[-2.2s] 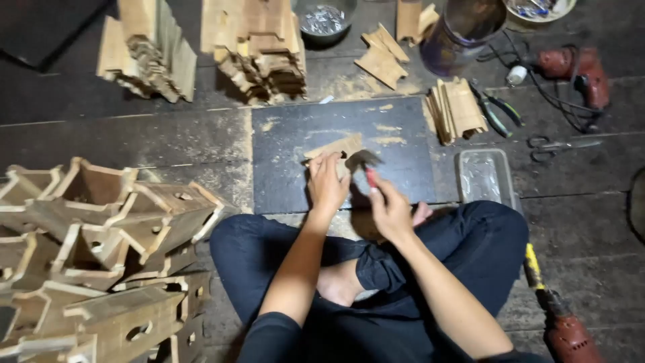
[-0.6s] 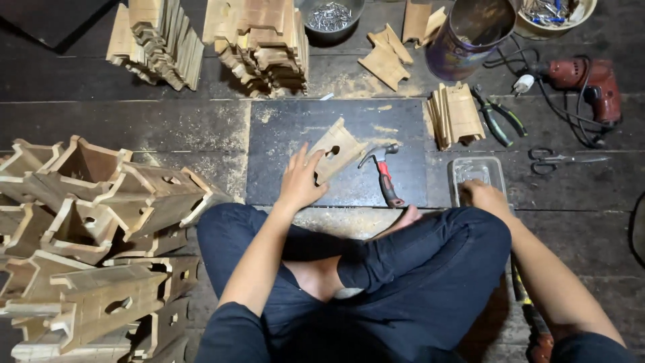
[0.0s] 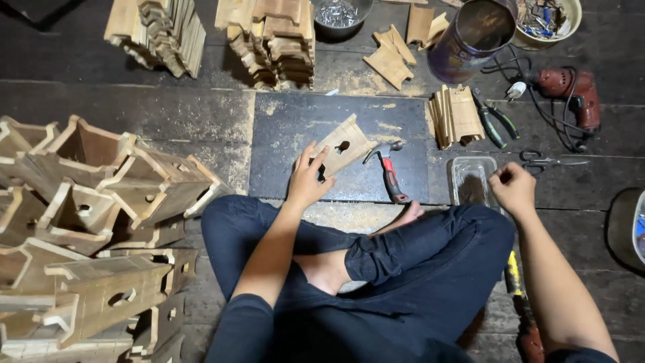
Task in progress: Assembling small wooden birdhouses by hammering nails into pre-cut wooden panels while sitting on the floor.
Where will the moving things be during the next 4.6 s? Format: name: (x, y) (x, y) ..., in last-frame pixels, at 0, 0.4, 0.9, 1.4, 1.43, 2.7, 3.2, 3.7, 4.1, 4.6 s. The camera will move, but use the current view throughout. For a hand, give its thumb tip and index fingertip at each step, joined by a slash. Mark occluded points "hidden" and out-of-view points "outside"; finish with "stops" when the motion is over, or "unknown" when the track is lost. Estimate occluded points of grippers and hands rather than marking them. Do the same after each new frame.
left hand: (332, 180)/(328, 149) (333, 179)/(329, 151) (339, 177)/(334, 149) (334, 172)/(331, 153) (334, 172)/(331, 153) (337, 176)/(333, 156) (339, 175)/(334, 154) (345, 175)/(337, 152) (351, 158)/(349, 154) (352, 156)/(352, 155)
right hand: (495, 178)/(498, 178) (485, 149)/(482, 141) (365, 155)/(366, 154) (382, 146)/(380, 137) (381, 148)/(380, 136) (356, 151)/(358, 154) (354, 152)/(350, 154) (373, 157)/(375, 141) (394, 185)/(399, 171) (373, 179)/(373, 159)

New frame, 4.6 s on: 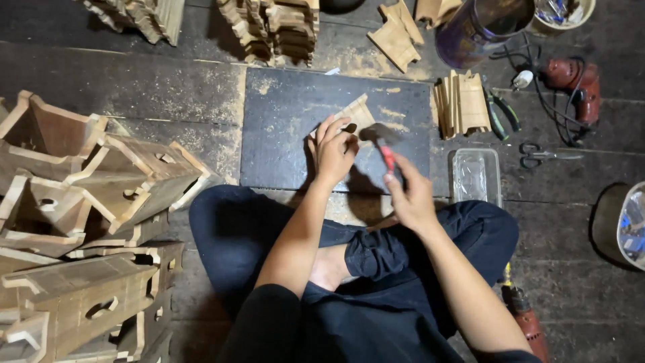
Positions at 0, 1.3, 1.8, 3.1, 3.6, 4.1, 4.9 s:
claw hammer with red and black handle: (387, 156) (376, 155) (385, 149) (388, 159) (391, 181) (381, 184) (381, 184)
wooden birdhouse body with keyhole opening: (349, 125) (351, 125) (349, 123) (349, 122) (346, 129) (344, 135) (348, 150)
left hand: (357, 145)/(357, 143) (351, 148)/(351, 137) (352, 153)/(350, 135) (346, 150)/(349, 129) (331, 157)/(333, 123) (332, 163)/(334, 136) (337, 139)/(330, 107)
right hand: (388, 178)/(388, 155) (378, 174)/(378, 156) (386, 172)/(387, 150) (390, 181)/(389, 161) (409, 185)/(410, 176) (456, 186)/(452, 180) (460, 187)/(457, 181)

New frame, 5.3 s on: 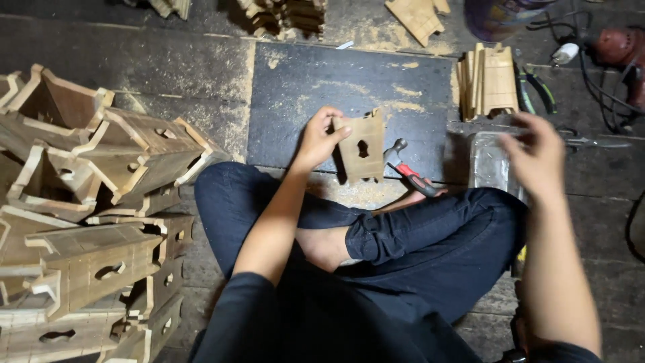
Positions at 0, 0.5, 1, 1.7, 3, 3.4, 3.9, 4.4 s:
wooden birdhouse body with keyhole opening: (361, 147) (361, 124) (359, 137) (339, 148) (289, 182) (332, 136) (346, 135) (351, 129)
left hand: (346, 133)/(342, 116) (352, 157)/(348, 143) (346, 167)/(338, 102) (326, 163)/(308, 135) (257, 199)/(255, 183) (315, 131)/(306, 122) (353, 118)/(328, 92) (348, 164)/(328, 118)
right hand: (504, 142)/(515, 116) (362, 158)/(393, 94) (358, 169)/(388, 106) (364, 182)/(385, 119) (511, 170)/(511, 162) (492, 178)/(493, 171) (490, 182)/(487, 177) (519, 159)/(517, 153)

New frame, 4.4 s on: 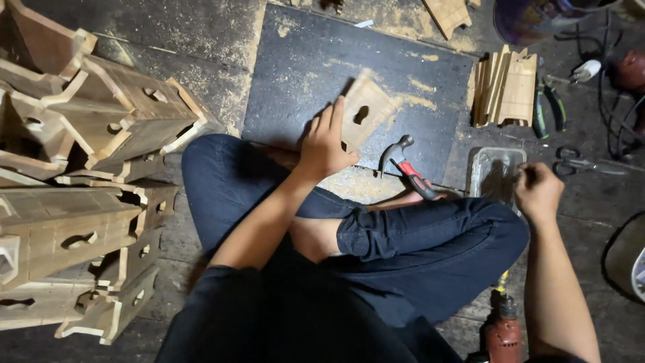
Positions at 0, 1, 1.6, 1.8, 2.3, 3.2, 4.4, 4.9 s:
claw hammer with red and black handle: (407, 169) (407, 169) (407, 169) (407, 169) (426, 162) (393, 153) (384, 152) (427, 173)
wooden birdhouse body with keyhole opening: (363, 114) (382, 108) (383, 107) (385, 110) (392, 108) (387, 99) (387, 98) (382, 118)
left hand: (352, 151)/(340, 99) (360, 146)/(363, 94) (360, 146)/(363, 95) (358, 143)/(367, 106) (368, 140)/(375, 108) (362, 132)/(367, 105) (358, 134)/(357, 104) (365, 147)/(353, 115)
right hand: (525, 174)/(524, 168) (369, 131)/(370, 133) (370, 134)/(368, 131) (376, 141)/(369, 136) (422, 180)/(439, 151) (391, 173)/(394, 148) (389, 170)/(385, 154) (426, 187)/(431, 168)

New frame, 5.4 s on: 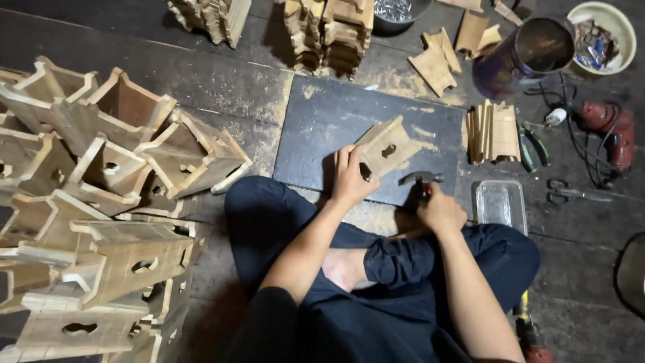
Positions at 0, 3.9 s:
claw hammer with red and black handle: (426, 190) (440, 196)
right hand: (421, 202)/(429, 187) (449, 181)/(456, 177)

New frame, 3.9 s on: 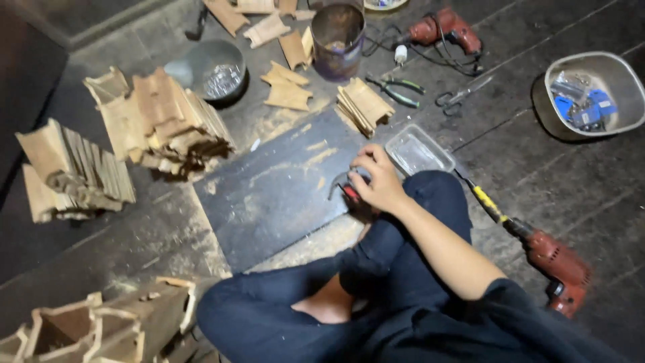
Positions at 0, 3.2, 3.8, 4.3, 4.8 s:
claw hammer with red and black handle: (351, 192) (344, 198) (342, 213) (347, 218) (347, 218)
right hand: (351, 172)/(352, 165) (342, 202)/(342, 194) (334, 195)/(332, 185) (364, 133)/(376, 112) (346, 140)/(363, 106)

